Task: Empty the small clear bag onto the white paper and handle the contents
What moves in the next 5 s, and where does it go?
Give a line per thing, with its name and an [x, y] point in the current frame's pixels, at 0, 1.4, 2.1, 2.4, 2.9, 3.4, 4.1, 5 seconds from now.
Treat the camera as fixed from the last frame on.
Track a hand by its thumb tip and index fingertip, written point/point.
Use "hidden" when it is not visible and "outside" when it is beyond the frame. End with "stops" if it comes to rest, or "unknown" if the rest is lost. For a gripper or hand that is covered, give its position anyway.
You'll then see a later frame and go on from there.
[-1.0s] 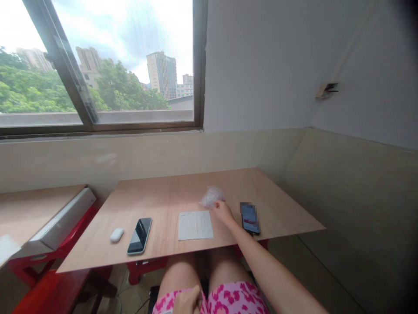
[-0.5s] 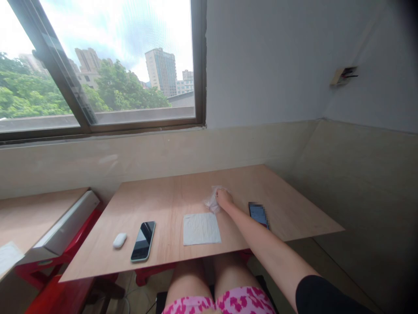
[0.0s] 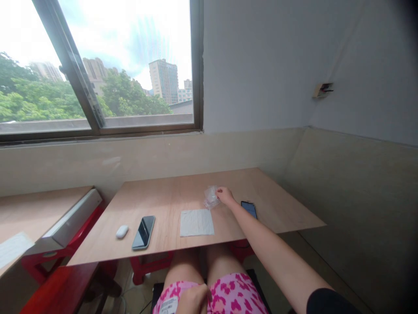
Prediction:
small clear zip bag: hidden hidden hidden [198, 222] [196, 215] [194, 211] [190, 214] [186, 215]
left hand: [205, 299]/[211, 303] [202, 222]/[205, 223] [200, 219]/[200, 222] [198, 219]/[200, 222] [194, 214]/[193, 221] [199, 222]/[194, 203] [187, 222]/[187, 210] [180, 220]/[182, 212]
right hand: [216, 193]/[215, 195] [202, 221]/[201, 224] [200, 221]/[199, 224] [199, 220]/[200, 225] [198, 214]/[200, 216] [197, 209]/[198, 210] [197, 215]/[193, 213] [201, 219]/[197, 217]

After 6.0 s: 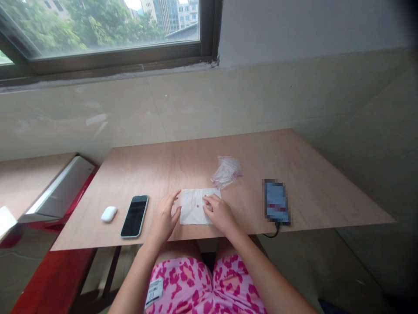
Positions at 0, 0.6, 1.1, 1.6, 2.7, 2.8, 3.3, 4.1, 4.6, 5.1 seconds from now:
small clear zip bag: [185, 201] [174, 197] [175, 186] [177, 181] stops
small clear zip bag: hidden hidden hidden hidden [216, 181] [205, 187] [202, 197] [196, 214] [192, 219] [190, 229]
left hand: [178, 206]/[180, 191] [171, 203]/[172, 192] [173, 186]/[170, 180] [196, 214]/[197, 204] [192, 211]/[192, 204] [190, 208]/[191, 207] [197, 210]/[196, 217] [195, 216]/[193, 211] [200, 219]/[198, 204] [191, 208]/[200, 218]
right hand: [206, 205]/[202, 199] [219, 195]/[216, 192] [205, 195]/[203, 195] [203, 202]/[199, 202] [218, 184]/[217, 187] [211, 188]/[210, 190] [196, 216]/[199, 219] [202, 211]/[206, 211] [200, 214]/[193, 217] [193, 219]/[191, 223]

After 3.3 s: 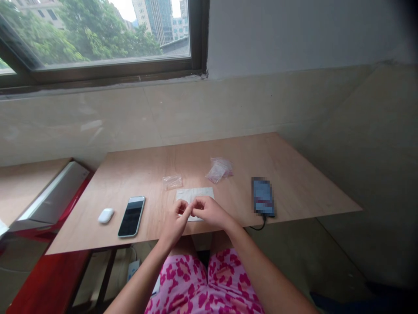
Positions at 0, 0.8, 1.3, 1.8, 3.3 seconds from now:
small clear zip bag: [195, 193] [190, 209] [187, 213] [185, 222] [190, 196]
left hand: [191, 204]/[190, 212] [189, 210]/[188, 206] [194, 213]/[192, 200] [186, 203]/[194, 213] [197, 200]/[192, 202]
right hand: [190, 211]/[193, 214] [196, 206]/[199, 206] [193, 208]/[188, 212] [187, 212]/[186, 217] [197, 196]/[189, 189]

